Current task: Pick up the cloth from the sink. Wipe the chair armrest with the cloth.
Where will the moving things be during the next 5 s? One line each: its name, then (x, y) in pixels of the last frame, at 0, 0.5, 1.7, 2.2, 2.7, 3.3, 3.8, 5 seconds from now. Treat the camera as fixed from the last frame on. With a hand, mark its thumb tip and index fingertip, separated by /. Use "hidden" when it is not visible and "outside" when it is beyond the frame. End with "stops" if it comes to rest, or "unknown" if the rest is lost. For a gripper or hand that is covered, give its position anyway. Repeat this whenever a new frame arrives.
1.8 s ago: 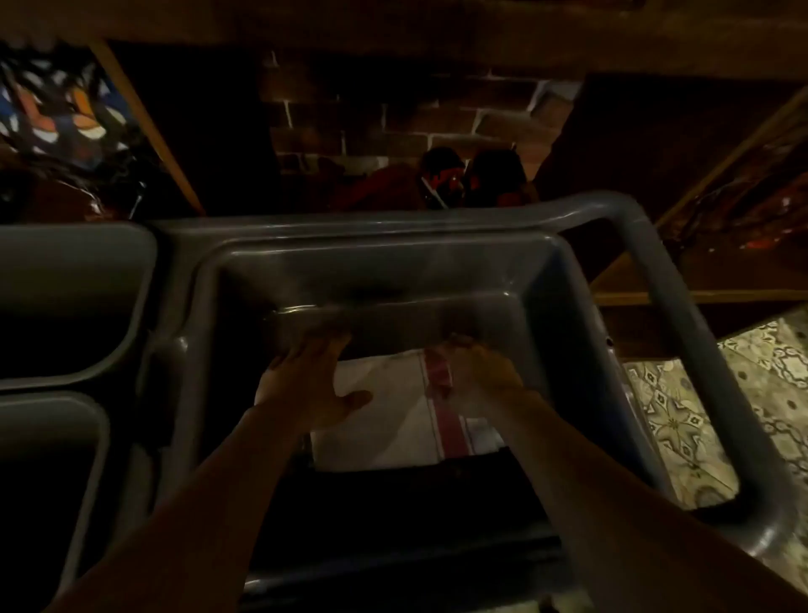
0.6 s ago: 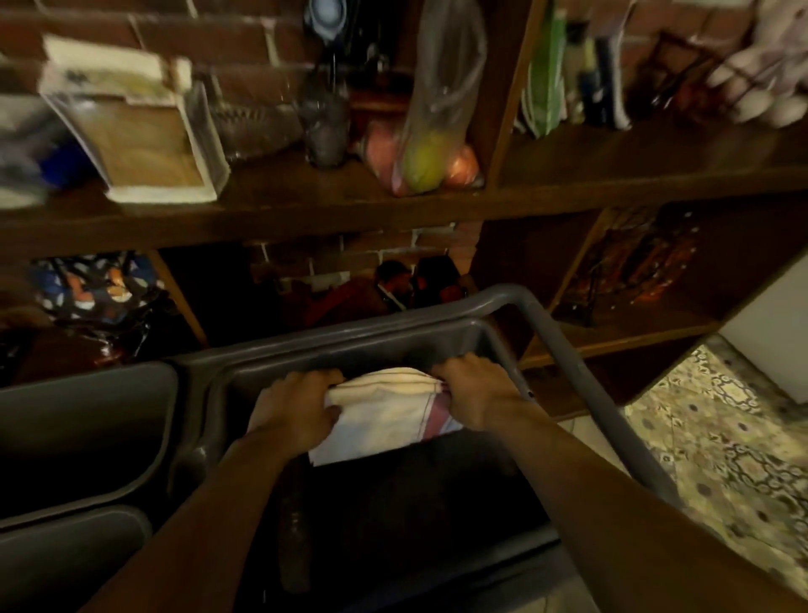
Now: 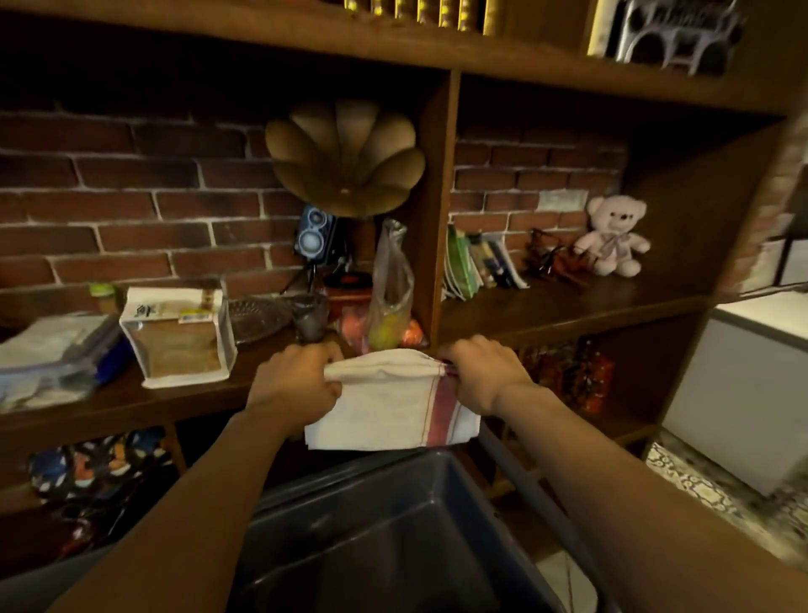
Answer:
white cloth with red stripe: (389, 402) (461, 394) outside outside outside outside outside outside
left hand: (338, 380)/(342, 372) (409, 359)/(412, 359) outside outside outside outside outside outside
right hand: (448, 375)/(435, 366) (529, 375)/(515, 365) outside outside outside outside outside outside

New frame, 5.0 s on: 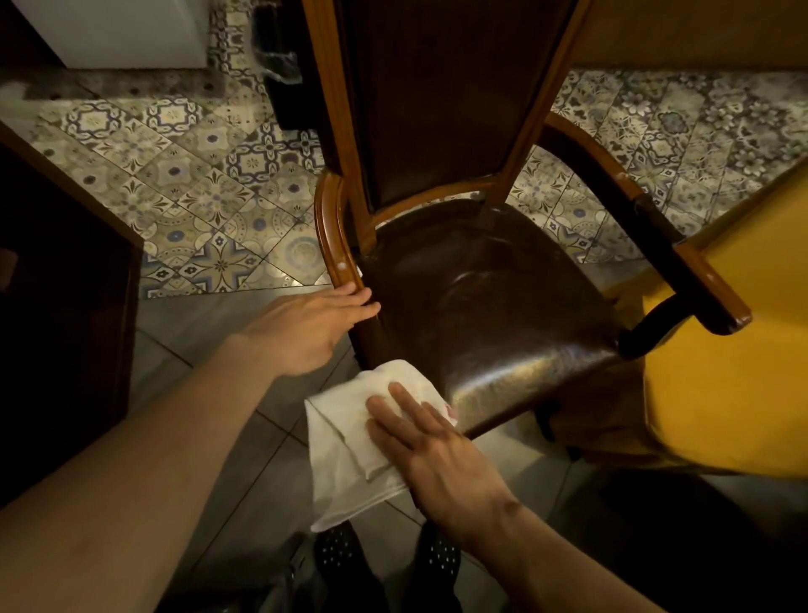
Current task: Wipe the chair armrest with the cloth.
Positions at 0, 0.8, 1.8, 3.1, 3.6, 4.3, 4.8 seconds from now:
white cloth with red stripe: (369, 436) (385, 503) (435, 330) (326, 256) (307, 219) (321, 230) (352, 243)
left hand: (335, 321)/(383, 292) (386, 343)/(373, 296) (374, 354)/(375, 290) (416, 336)/(366, 312) (421, 337)/(365, 313) (423, 339)/(371, 321) (347, 284)/(308, 201)
right hand: (405, 459)/(364, 412) (418, 531)/(393, 468) (474, 341)/(443, 290) (374, 260)/(319, 248) (351, 231)/(303, 211) (357, 247)/(313, 222) (351, 259)/(332, 248)

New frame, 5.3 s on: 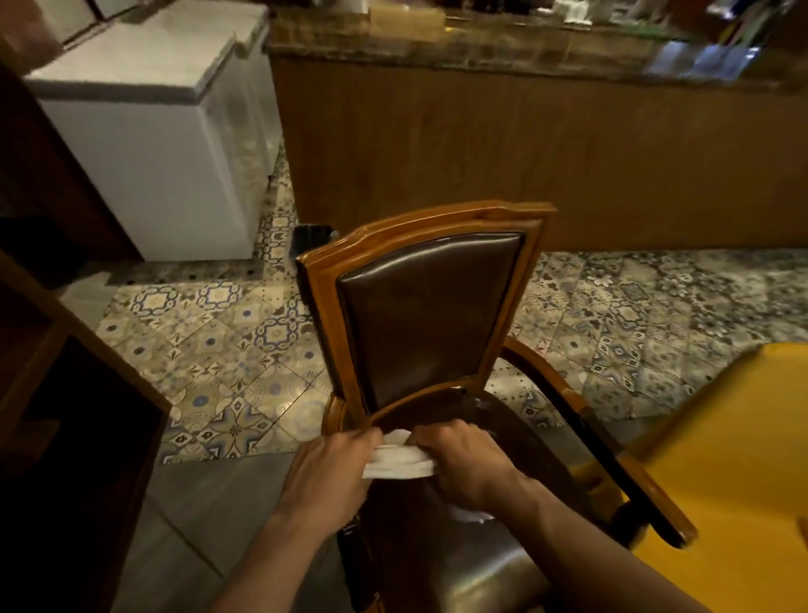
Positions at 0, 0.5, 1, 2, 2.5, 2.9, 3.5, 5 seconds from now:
white cloth with red stripe: (401, 460) (532, 437) (612, 427) (603, 351) (575, 394) (573, 400) (595, 418) (650, 457)
left hand: (370, 472)/(384, 454) (506, 431)/(525, 419) (580, 408)/(606, 408) (570, 340)/(597, 339) (530, 397)/(560, 341) (515, 400)/(556, 340) (529, 397)/(559, 343) (576, 405)/(596, 377)
right hand: (429, 472)/(404, 445) (551, 453)/(553, 441) (635, 447)/(629, 433) (618, 374)/(615, 350) (559, 405)/(569, 368) (556, 397)/(565, 374) (576, 420)/(585, 393) (643, 469)/(655, 435)

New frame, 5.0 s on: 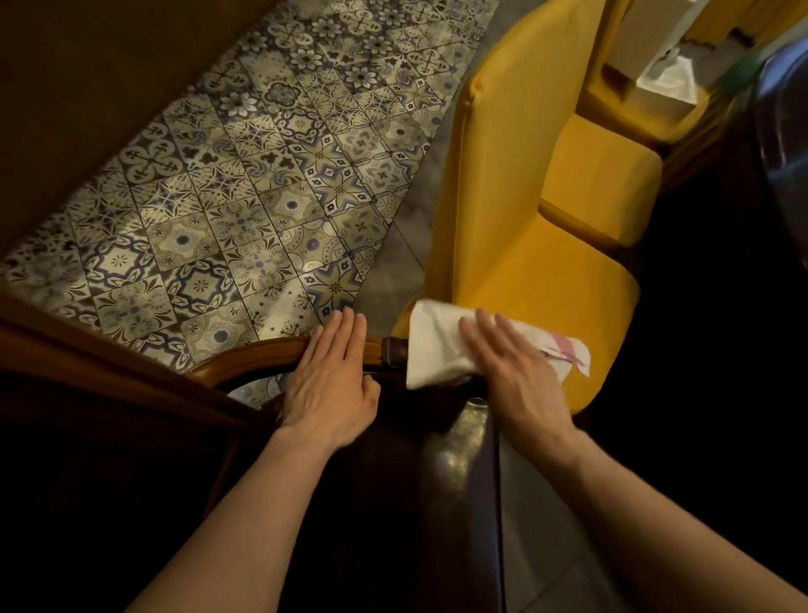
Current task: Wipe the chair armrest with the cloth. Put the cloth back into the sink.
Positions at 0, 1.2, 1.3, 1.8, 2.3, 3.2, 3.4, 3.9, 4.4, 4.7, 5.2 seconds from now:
white cloth with red stripe: (486, 344) (598, 369) (598, 347) (464, 317) (374, 366) (451, 338) (482, 338) (656, 397) (549, 507) outside hidden
left hand: (374, 368)/(357, 305) (397, 388)/(385, 312) (395, 387)/(385, 311) (367, 370)/(353, 299) (286, 397)/(293, 306) (482, 363)/(460, 274) (486, 385)/(503, 277) (592, 307)/(707, 268) (236, 487)/(365, 368) unknown
right hand: (491, 363)/(469, 315) (631, 365)/(624, 330) (633, 346)/(626, 307) (491, 316)/(460, 276) (359, 371)/(333, 340) (470, 338)/(472, 312) (508, 330)/(516, 288) (672, 460)/(686, 415) outside (731, 335)/(670, 274) unknown

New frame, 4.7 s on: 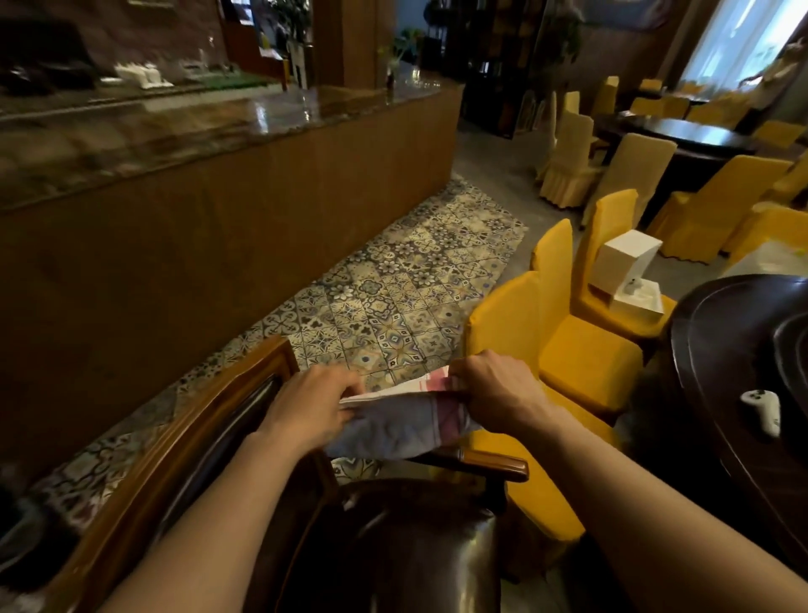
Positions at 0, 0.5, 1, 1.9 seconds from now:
white cloth with red stripe: (401, 415) (341, 460) hidden hidden
left hand: (362, 415)/(363, 400) (301, 473)/(296, 456) unknown
right hand: (456, 384)/(451, 377) (389, 397)/(392, 398) outside unknown

